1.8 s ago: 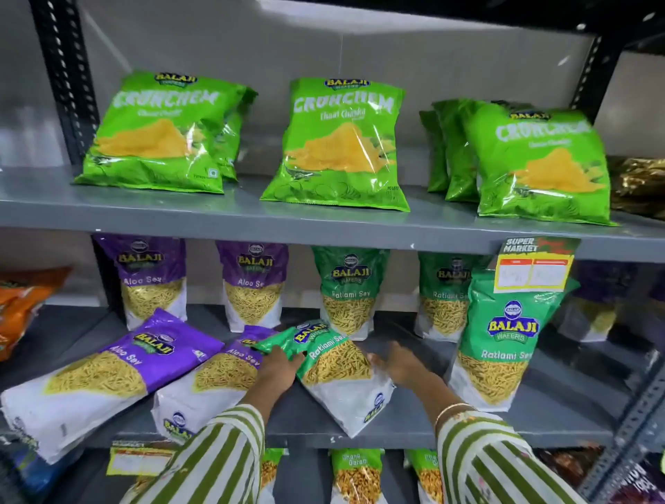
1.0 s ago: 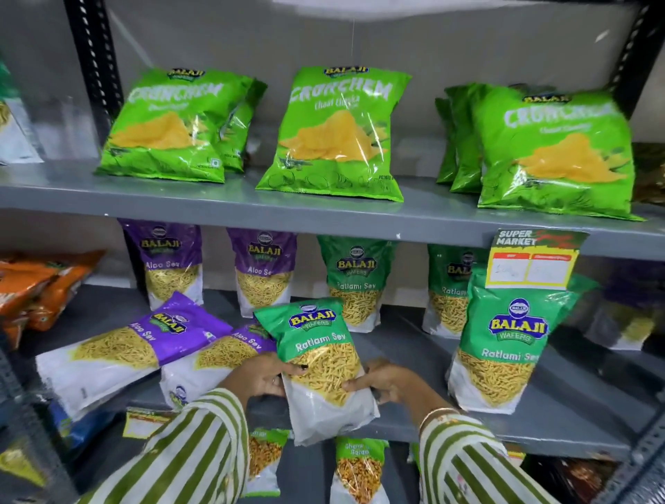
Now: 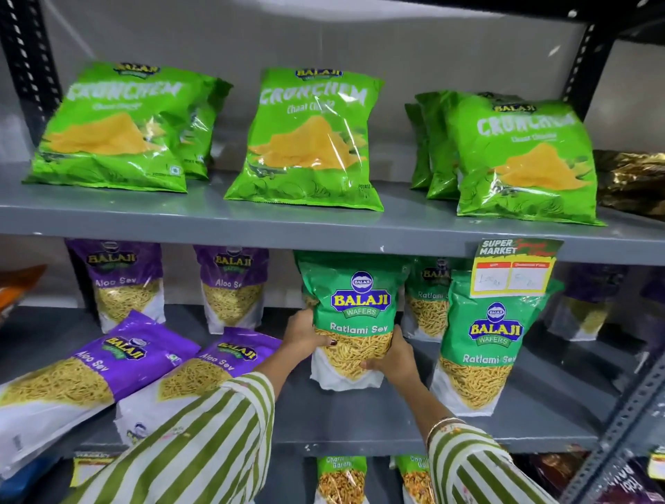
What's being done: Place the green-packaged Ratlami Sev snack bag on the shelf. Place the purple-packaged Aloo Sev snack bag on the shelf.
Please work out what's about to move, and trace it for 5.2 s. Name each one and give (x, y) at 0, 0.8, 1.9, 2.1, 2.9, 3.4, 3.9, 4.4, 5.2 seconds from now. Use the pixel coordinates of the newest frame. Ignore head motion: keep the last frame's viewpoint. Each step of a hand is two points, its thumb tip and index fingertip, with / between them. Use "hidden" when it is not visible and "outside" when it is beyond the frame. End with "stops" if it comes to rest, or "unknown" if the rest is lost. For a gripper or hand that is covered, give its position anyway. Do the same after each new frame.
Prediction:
green Ratlami Sev bag: (353, 324) (367, 326) stops
purple Aloo Sev bag: (197, 382) (207, 377) (185, 370) (192, 363) (254, 324) stops
purple Aloo Sev bag: (78, 387) (78, 387) (78, 387) (78, 387) (78, 387) (78, 376) (75, 385) (71, 348) (113, 321)
left hand: (332, 344)/(324, 322) (281, 357)/(265, 333) (182, 424)/(182, 401) (187, 421)/(192, 389) (239, 368)/(231, 337) (139, 375)/(128, 349) (38, 381)/(31, 394) (33, 379)/(35, 370) (90, 365)/(84, 339)
right hand: (363, 367)/(384, 335) (366, 385)/(371, 379) (214, 410)/(231, 387) (232, 408)/(243, 377) (263, 368)/(290, 333) (232, 384)/(252, 388) (60, 391)/(77, 412) (53, 385)/(75, 379) (113, 370)/(147, 326)

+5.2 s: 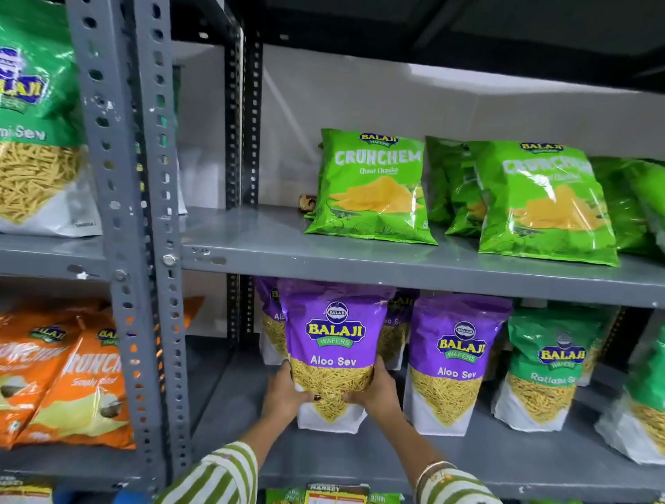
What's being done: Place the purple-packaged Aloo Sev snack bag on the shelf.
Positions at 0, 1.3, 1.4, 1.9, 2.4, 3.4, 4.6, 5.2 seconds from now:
purple Aloo Sev bag: (453, 364) (453, 364) (453, 364) (453, 364) (453, 364) (435, 367) (412, 373) (401, 373)
purple Aloo Sev bag: (332, 355) (287, 366) (287, 365) (287, 363) (277, 366) (264, 367) stops
left hand: (316, 397)/(301, 372) (270, 431)/(253, 399) (270, 431)/(251, 399) (266, 433)/(250, 403) (258, 434)/(232, 392) (433, 420)/(396, 390) (407, 436)/(369, 406) (387, 438)/(358, 406)
right hand: (342, 403)/(358, 361) (270, 292)/(293, 283) (265, 297)/(278, 282) (304, 358)/(335, 342) (284, 434)/(312, 395) (431, 428)/(437, 394) (419, 435)/(421, 401) (406, 438)/(420, 404)

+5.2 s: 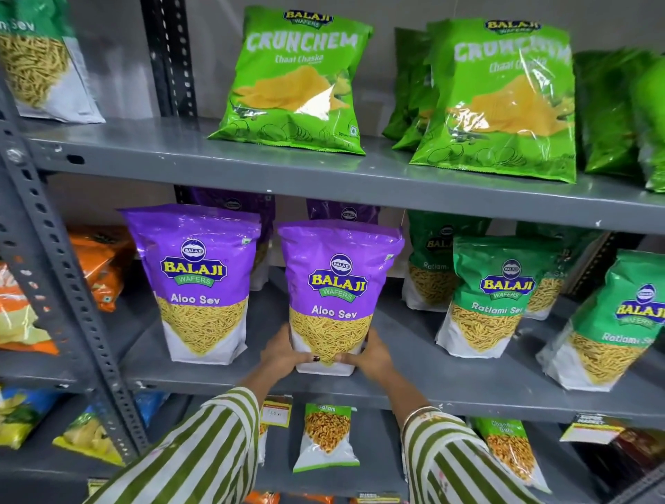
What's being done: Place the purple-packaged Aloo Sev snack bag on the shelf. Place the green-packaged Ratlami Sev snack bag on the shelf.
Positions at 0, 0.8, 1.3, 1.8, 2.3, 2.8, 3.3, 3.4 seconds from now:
green Ratlami Sev bag: (494, 297) (494, 297) (485, 302) (465, 317) (456, 317) (461, 313) (474, 313) (470, 313)
left hand: (317, 357)/(296, 329) (435, 378)/(409, 339) (476, 357)/(453, 338) (466, 373)/(425, 345) (449, 369)/(419, 354) (460, 371)/(422, 349) (449, 370)/(429, 353) (448, 370)/(427, 352)
right hand: (334, 358)/(358, 329) (484, 352)/(528, 342) (478, 347)/(493, 328) (508, 268)/(541, 255) (444, 239)/(440, 229) (487, 257)/(514, 253) (479, 373)/(483, 346) (475, 375)/(482, 346)

